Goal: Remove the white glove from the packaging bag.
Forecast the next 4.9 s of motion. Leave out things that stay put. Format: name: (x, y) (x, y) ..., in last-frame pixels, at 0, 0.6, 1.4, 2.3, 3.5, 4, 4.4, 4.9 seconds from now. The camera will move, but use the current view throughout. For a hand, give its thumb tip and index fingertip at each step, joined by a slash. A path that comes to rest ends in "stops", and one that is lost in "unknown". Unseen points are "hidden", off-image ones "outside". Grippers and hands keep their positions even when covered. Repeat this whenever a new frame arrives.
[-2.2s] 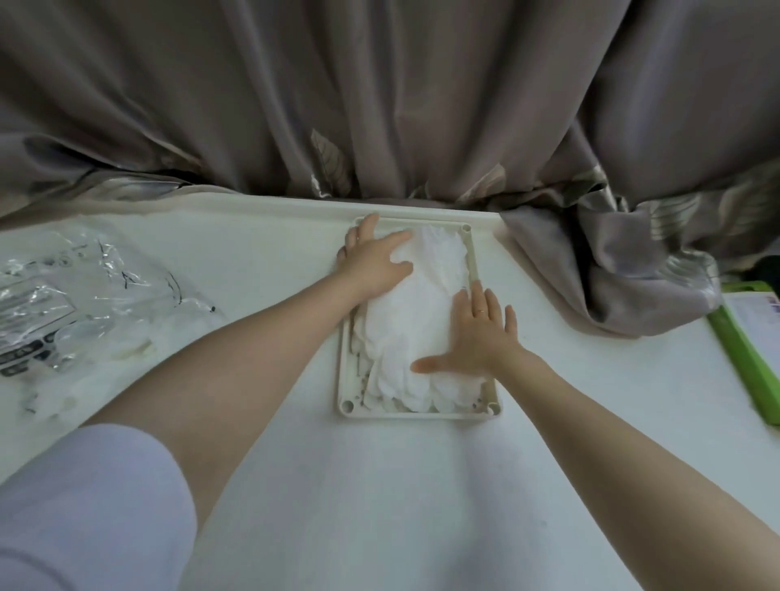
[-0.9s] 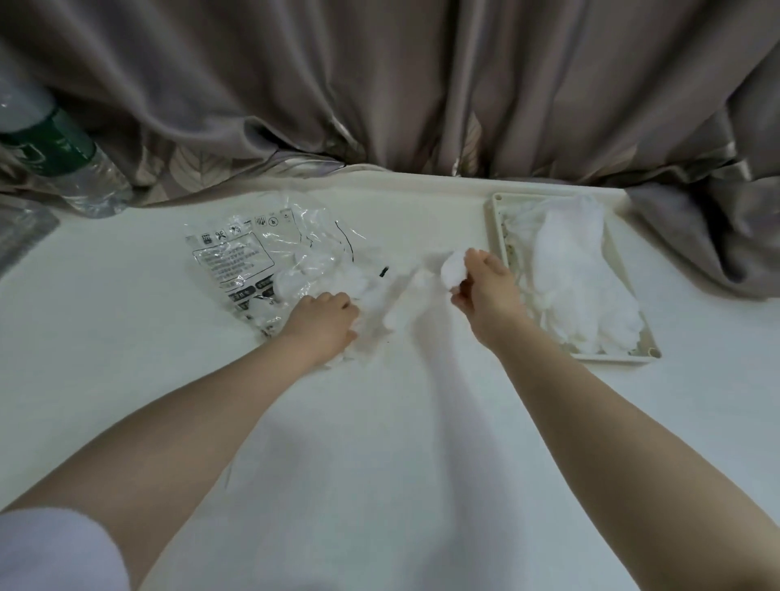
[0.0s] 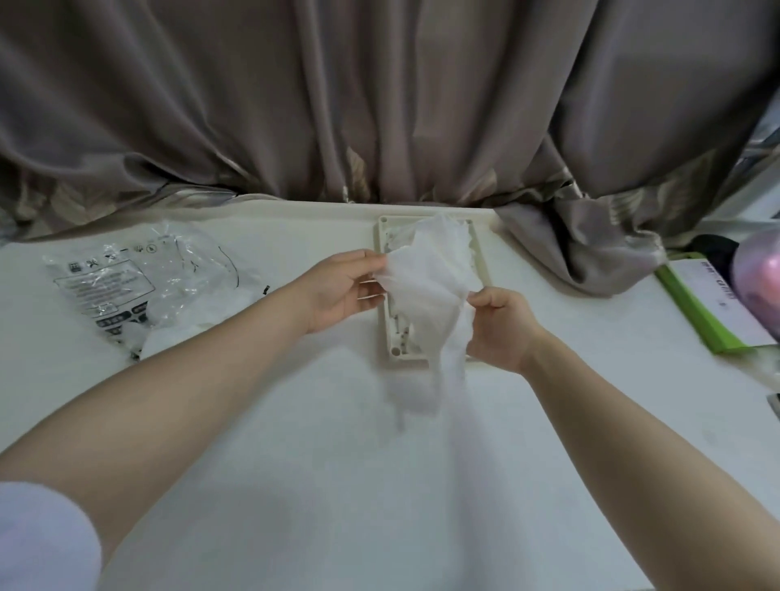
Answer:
clear printed plastic packaging bag: (158, 292) (158, 292) (158, 292) (158, 292) (168, 285) (180, 298) (172, 293) (155, 293)
white disposable glove: (427, 286) (494, 314) (468, 290) (445, 282) (444, 283) (444, 283) (444, 283) hidden
white disposable glove: hidden hidden hidden hidden (244, 322) (243, 324) (295, 291) (369, 311)
left hand: (386, 261)/(386, 263) (472, 278)/(490, 286) (442, 249)/(452, 251) (434, 253)/(429, 243) (213, 329)/(216, 317) (233, 355)/(235, 321) (220, 345)/(223, 339) (355, 299)/(373, 309)
right hand: (463, 301)/(432, 298) (496, 285)/(466, 260) (464, 241)/(462, 255) (448, 245)/(462, 222) (278, 333)/(284, 324) (268, 328)/(274, 336) (315, 253)/(311, 264) (395, 262)/(395, 267)

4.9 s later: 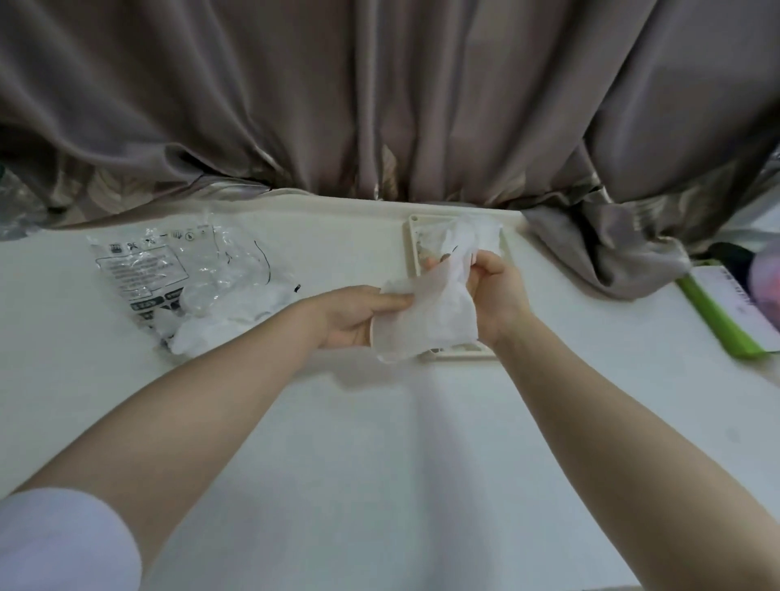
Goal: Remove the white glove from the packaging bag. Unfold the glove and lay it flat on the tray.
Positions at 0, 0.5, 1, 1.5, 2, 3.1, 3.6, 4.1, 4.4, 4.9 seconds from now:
clear printed plastic packaging bag: (195, 286) (195, 286) (195, 286) (195, 286) (195, 286) (195, 286) (195, 286) (195, 286) (195, 286) (213, 286)
white disposable glove: (429, 307) (445, 305) (506, 304) (510, 286) (521, 277) (490, 279) (477, 293) (480, 282) stops
left hand: (413, 295)/(428, 305) (465, 252)/(469, 261) (489, 263)/(490, 265) (470, 236)/(475, 247) (496, 219)/(506, 238) (468, 238)/(469, 223) (476, 265)/(478, 253) (440, 233)/(452, 197) (316, 274)/(323, 263) (265, 340)/(231, 308)
right hand: (460, 260)/(461, 265) (484, 332)/(466, 335) (502, 266)/(490, 263) (522, 253)/(512, 251) (515, 235)/(526, 236) (500, 237)/(502, 223) (464, 287)/(477, 253) (460, 285)/(457, 257) (368, 290)/(354, 293) (291, 341)/(298, 320)

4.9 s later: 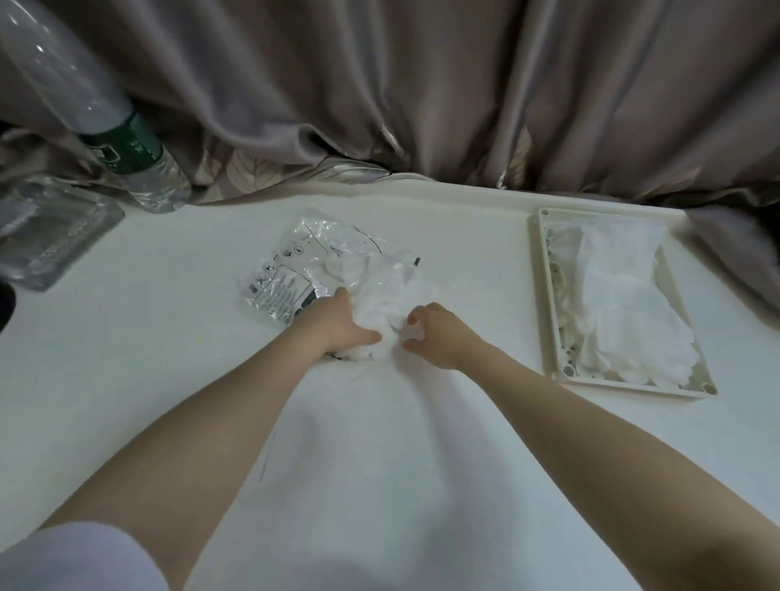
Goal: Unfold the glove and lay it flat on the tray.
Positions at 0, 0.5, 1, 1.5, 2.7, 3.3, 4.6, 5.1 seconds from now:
clear printed plastic packaging bag: (329, 274) (394, 283) (398, 277) (398, 280) (364, 261) stops
white disposable glove: hidden (439, 335) (446, 337) (428, 351) (431, 307) (431, 315) (602, 299) (754, 352)
left hand: (380, 338)/(345, 299) (434, 333)/(419, 307) (461, 349)/(446, 337) (414, 343)/(437, 355) (408, 286)/(419, 282) (412, 268)/(412, 257) (615, 252)/(611, 274) (660, 282)/(754, 301)
right hand: (405, 341)/(410, 318) (459, 351)/(457, 327) (466, 342)/(467, 331) (467, 339)/(477, 343) (495, 273)/(491, 272) (477, 287)/(467, 287) (638, 268)/(628, 261) (774, 270)/outside

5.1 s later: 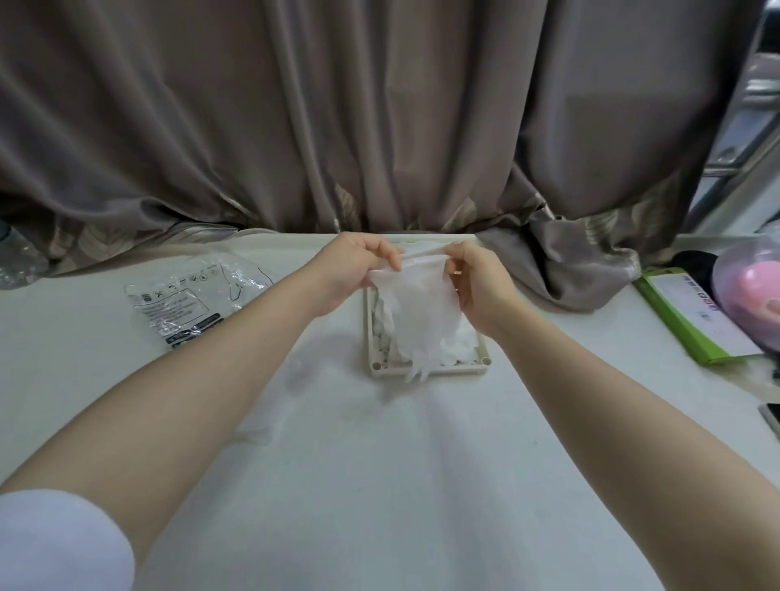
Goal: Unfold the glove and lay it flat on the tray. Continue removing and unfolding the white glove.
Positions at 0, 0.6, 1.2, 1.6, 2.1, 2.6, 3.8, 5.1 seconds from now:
white disposable glove: (418, 307) (458, 286) (458, 282) (446, 316) (432, 293) (423, 299) (417, 282) (417, 282)
left hand: (373, 273)/(399, 271) (415, 214)/(424, 223) (437, 258)/(437, 268) (425, 289)/(428, 294) (396, 275)/(417, 272) (418, 299)/(421, 278) (317, 298)/(323, 289) (308, 333)/(317, 303)
right hand: (444, 255)/(442, 264) (483, 237)/(473, 249) (489, 249)/(480, 253) (467, 274)/(459, 278) (448, 242)/(440, 246) (406, 331)/(424, 283) (357, 307)/(369, 302) (361, 292)/(353, 300)

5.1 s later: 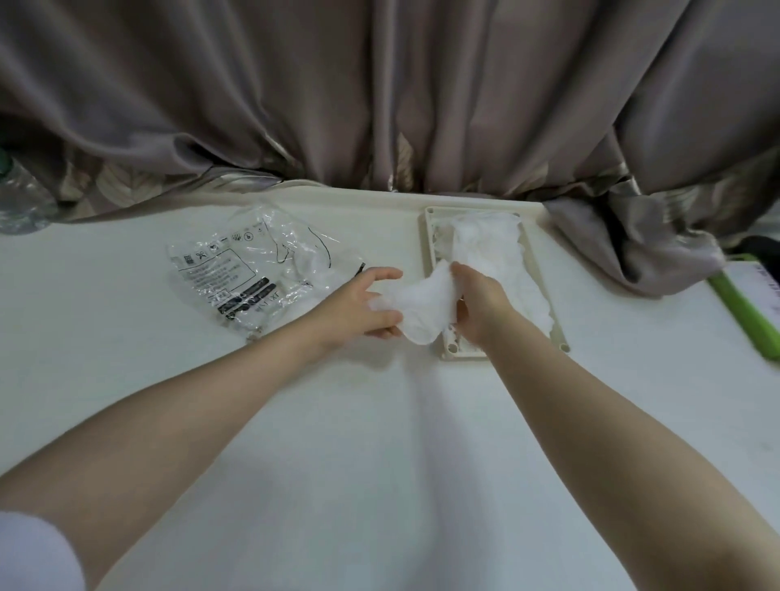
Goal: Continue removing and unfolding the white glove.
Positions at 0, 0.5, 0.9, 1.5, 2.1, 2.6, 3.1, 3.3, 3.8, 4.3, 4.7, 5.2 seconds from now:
clear printed plastic packaging bag: (262, 271) (262, 271) (262, 271) (262, 271) (262, 271) (262, 271) (262, 271) (262, 271) (259, 263) (274, 277) (274, 282) (269, 279)
white disposable glove: (420, 302) (483, 314) (558, 337) (615, 337) (540, 288) (509, 272) (502, 274) (501, 265) stops
white disposable glove: hidden hidden hidden hidden hidden hidden hidden hidden hidden (330, 307) (347, 308) (396, 278)
left hand: (400, 317)/(407, 282) (422, 223)/(467, 271) (510, 292)/(502, 302) (594, 298)/(587, 288) (507, 224)/(509, 234) (472, 209)/(465, 187) (476, 242)/(476, 223) (457, 227)/(465, 207) (311, 289)/(316, 279) (332, 305)/(332, 297) (339, 345)/(335, 312) (340, 326)/(330, 302)
right hand: (448, 270)/(437, 278) (477, 292)/(471, 286) (555, 271)/(551, 273) (596, 289)/(563, 273) (525, 247)/(535, 253) (510, 232)/(517, 228) (485, 311)/(506, 250) (478, 276)/(501, 240) (353, 319)/(344, 312) (317, 320)/(329, 323) (371, 315)/(367, 318) (422, 249)/(405, 243)

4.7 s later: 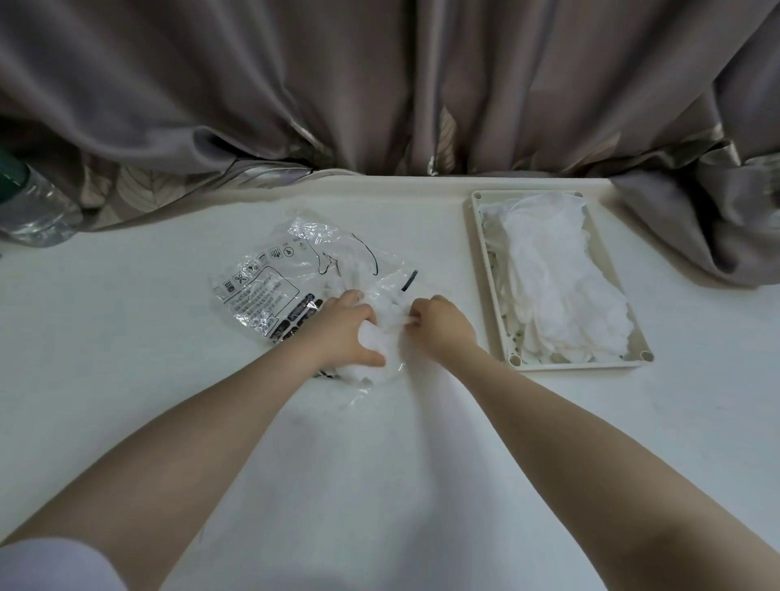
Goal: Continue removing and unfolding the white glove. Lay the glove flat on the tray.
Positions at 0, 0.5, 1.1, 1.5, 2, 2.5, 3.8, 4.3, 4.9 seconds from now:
white disposable glove: (390, 314) (454, 291) (553, 350) (647, 322) (707, 347) (685, 341) (680, 308) (611, 303) (559, 277)
left hand: (386, 359)/(377, 320) (385, 337)/(372, 309) (605, 358)/(566, 348) (577, 347)/(580, 366) (720, 335)/(710, 299) (663, 290)/(705, 296) (712, 251)/(658, 202) (598, 234)/(598, 238) (541, 192)/(526, 178)
right hand: (417, 322)/(412, 324) (486, 255)/(465, 249) (616, 267)/(584, 275) (728, 246)/(727, 254) (732, 280)/(733, 306) (675, 301)/(703, 308) (743, 225)/(688, 233) (623, 232)/(647, 218) (576, 196)/(576, 178)

